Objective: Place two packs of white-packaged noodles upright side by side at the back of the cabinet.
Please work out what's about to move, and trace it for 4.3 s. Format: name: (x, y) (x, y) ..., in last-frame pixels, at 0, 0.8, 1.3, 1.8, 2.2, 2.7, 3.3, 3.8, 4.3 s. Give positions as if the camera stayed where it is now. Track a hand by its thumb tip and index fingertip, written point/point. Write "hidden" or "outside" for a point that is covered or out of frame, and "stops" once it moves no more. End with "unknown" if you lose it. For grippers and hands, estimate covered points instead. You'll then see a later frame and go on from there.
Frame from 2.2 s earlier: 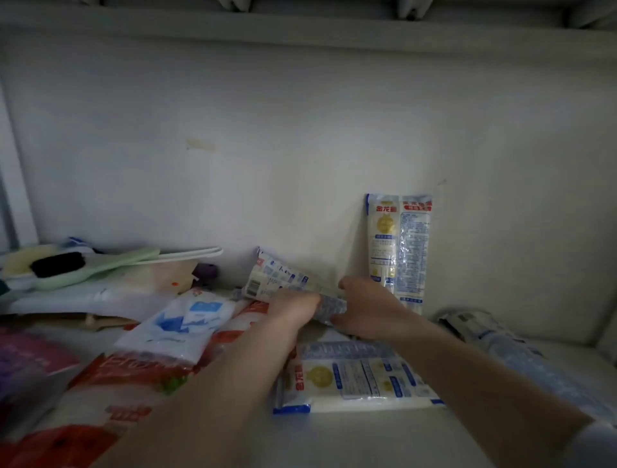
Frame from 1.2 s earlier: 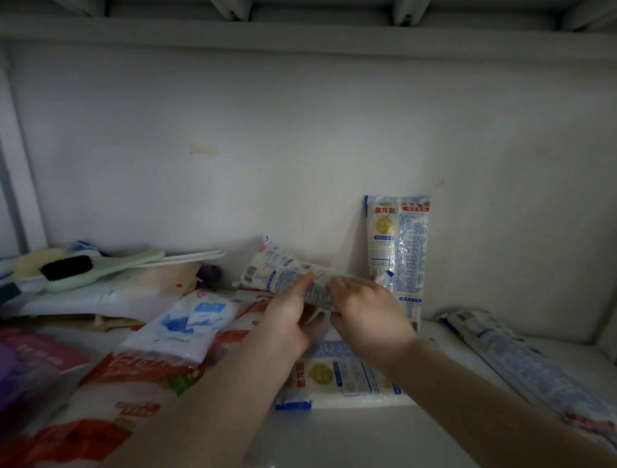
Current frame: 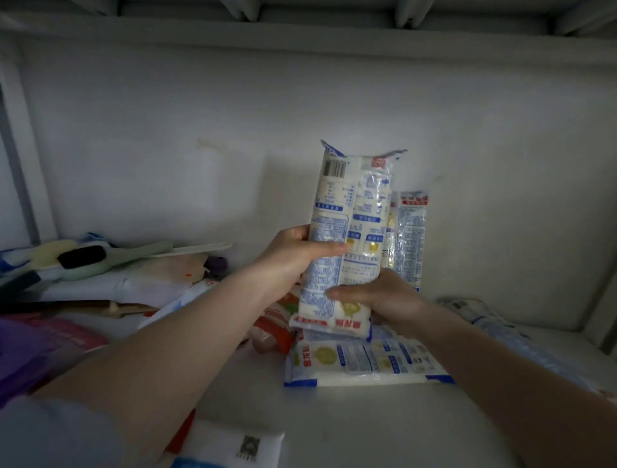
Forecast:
white noodle pack: (345, 243) (341, 254) (340, 258) (343, 255) (347, 250) (345, 255) (338, 252) stops
left hand: (350, 251)/(344, 235) (335, 289)/(328, 270) (340, 211)/(338, 214) (343, 191)/(343, 189) (344, 180)/(345, 181) (345, 232)/(342, 233) (326, 283)/(326, 264) (326, 297)/(322, 286) (326, 296)/(324, 285)
right hand: (328, 300)/(326, 272) (333, 290)/(337, 278) (340, 234)/(340, 242) (357, 194)/(356, 203) (368, 181)/(366, 202) (341, 278)/(344, 269) (338, 276)/(341, 268) (337, 280)/(339, 275) (340, 282)/(341, 278)

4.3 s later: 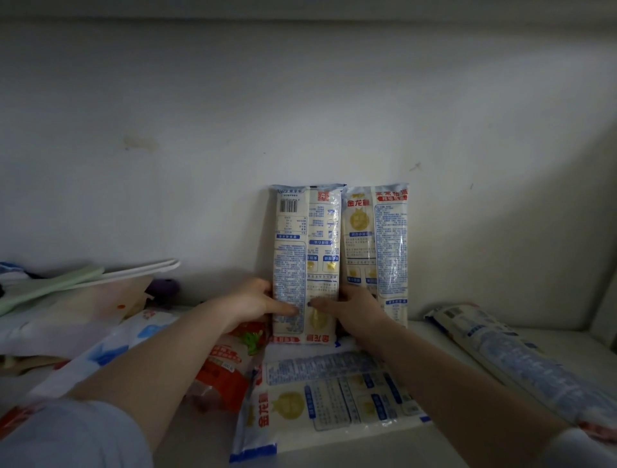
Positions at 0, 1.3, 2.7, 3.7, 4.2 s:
white noodle pack: (375, 262) (376, 263) (413, 221) (374, 265) (373, 264)
left hand: (296, 316)/(294, 303) (390, 313)/(362, 308) (409, 281)/(394, 260) (358, 288)/(356, 287) (348, 326)/(351, 328)
right hand: (310, 298)/(313, 293) (378, 304)/(388, 295) (408, 262)/(389, 247) (373, 295)/(366, 281) (378, 340)/(372, 320)

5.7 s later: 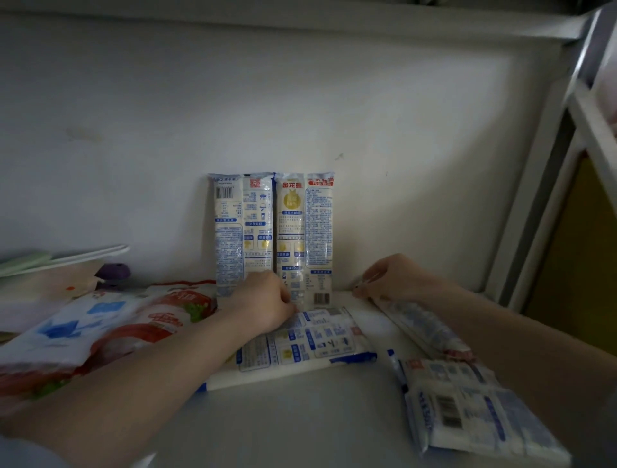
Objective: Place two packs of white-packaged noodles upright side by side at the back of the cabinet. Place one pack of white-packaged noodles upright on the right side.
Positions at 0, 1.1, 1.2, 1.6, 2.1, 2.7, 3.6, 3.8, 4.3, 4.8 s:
white noodle pack: (419, 323) (432, 322) (433, 320) (427, 316) (404, 254) (373, 230) (363, 246) stops
left hand: (297, 304)/(289, 310) (428, 310)/(407, 320) (436, 317)/(417, 325) (430, 313)/(409, 317) (406, 267)/(392, 258) (367, 242)/(356, 233) (344, 238)/(336, 249) (344, 242)/(338, 251) (343, 258)/(342, 265) (346, 271)/(339, 274)
right hand: (351, 293)/(362, 281) (430, 314)/(459, 334) (429, 317)/(452, 339) (422, 310)/(426, 332) (407, 275)/(397, 264) (369, 262)/(366, 244) (359, 275)/(357, 265) (360, 277)/(357, 267) (360, 279)/(358, 270) (365, 281)/(370, 282)

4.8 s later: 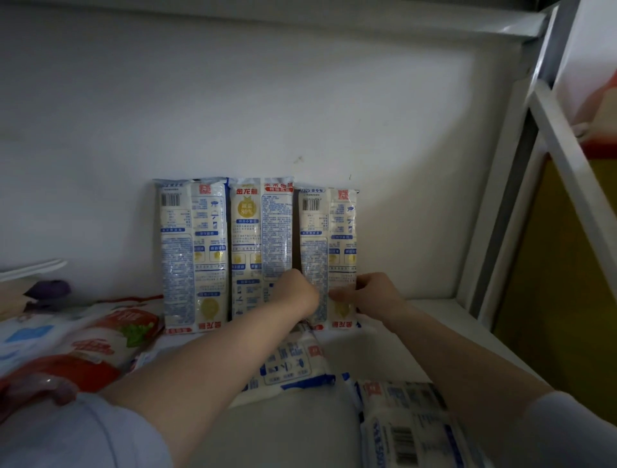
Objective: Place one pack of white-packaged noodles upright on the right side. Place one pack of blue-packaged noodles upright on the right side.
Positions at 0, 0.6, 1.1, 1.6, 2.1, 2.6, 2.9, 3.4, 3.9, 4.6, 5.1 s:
blue-fronted noodle pack: (270, 369) (270, 369) (270, 369) (270, 369) (181, 390) (188, 410) (197, 427) (210, 458) (255, 381) (374, 325) (407, 283)
left hand: (308, 282)/(302, 285) (304, 309)/(307, 310) (289, 291)/(300, 301) (285, 292)/(287, 309) (214, 342)/(193, 361) (225, 367)/(185, 378) (247, 384)/(225, 377) (258, 398)/(248, 408) (290, 319)/(285, 309) (399, 375)/(410, 319) (393, 304)/(372, 315)
right hand: (329, 292)/(335, 292) (324, 305)/(330, 298) (318, 302)/(321, 288) (320, 300)/(330, 302) (274, 379)/(275, 343) (265, 383)/(242, 360) (272, 394)/(250, 371) (277, 439)/(261, 405) (299, 370)/(293, 282) (362, 299)/(352, 289) (393, 261)/(380, 251)

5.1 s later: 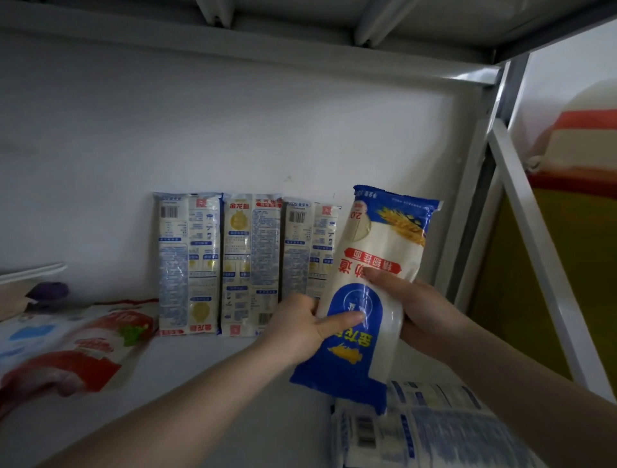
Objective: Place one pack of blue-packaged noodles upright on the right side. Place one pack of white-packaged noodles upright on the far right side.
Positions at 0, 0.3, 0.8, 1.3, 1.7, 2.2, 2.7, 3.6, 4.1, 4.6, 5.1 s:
blue-fronted noodle pack: (368, 294) (380, 263) (371, 263) (365, 267) stops
white noodle pack: (434, 426) (434, 426) (434, 426) (434, 426) (434, 426) (434, 426) (434, 426) (465, 449) (435, 376) (438, 324) (438, 335)
left hand: (361, 312)/(344, 321) (376, 284)/(366, 289) (351, 291)/(348, 288) (339, 315)/(342, 320) (331, 320)/(330, 330) (332, 318)/(328, 328) (351, 324)/(341, 337) (417, 438)/(379, 403) (384, 329)/(365, 303) (416, 309)/(411, 299) (414, 325)/(419, 311)
right hand: (362, 275)/(353, 265) (374, 282)/(367, 276) (364, 277)/(366, 269) (359, 297)/(362, 286) (363, 318)/(358, 301) (362, 319)/(359, 302) (378, 334)/(386, 322) (438, 459)/(426, 435) (416, 385)/(418, 365) (412, 325)/(416, 317) (411, 384)/(399, 349)

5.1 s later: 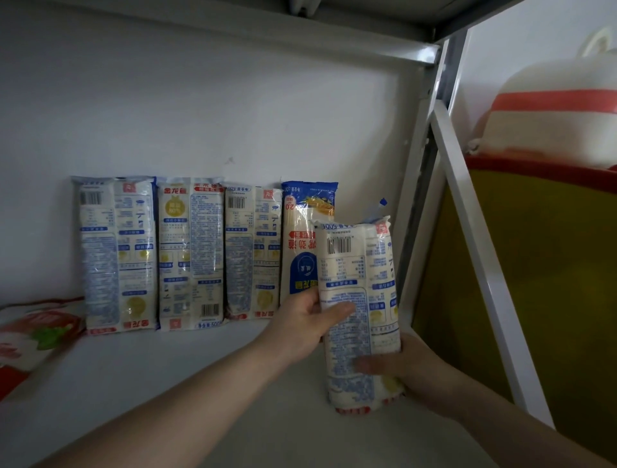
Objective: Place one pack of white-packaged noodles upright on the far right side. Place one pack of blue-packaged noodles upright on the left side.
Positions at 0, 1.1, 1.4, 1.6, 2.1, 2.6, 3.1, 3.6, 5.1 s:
white noodle pack: (360, 315) (368, 248) (363, 244) (360, 250) (360, 254) (359, 253) (359, 254) (360, 255) (346, 253)
left hand: (352, 306)/(356, 292) (350, 271)/(350, 257) (352, 276)/(350, 268) (344, 280)/(346, 277) (334, 276)/(337, 278) (335, 306)/(331, 295) (328, 303)/(328, 295) (331, 298)/(331, 303) (114, 312)/(106, 292)
right hand: (348, 365)/(340, 331) (371, 282)/(365, 264) (367, 279)/(359, 260) (364, 284)/(356, 268) (363, 295)/(358, 281) (362, 295)/(358, 281) (361, 294)/(359, 280) (364, 298)/(359, 278) (224, 354)/(240, 326)

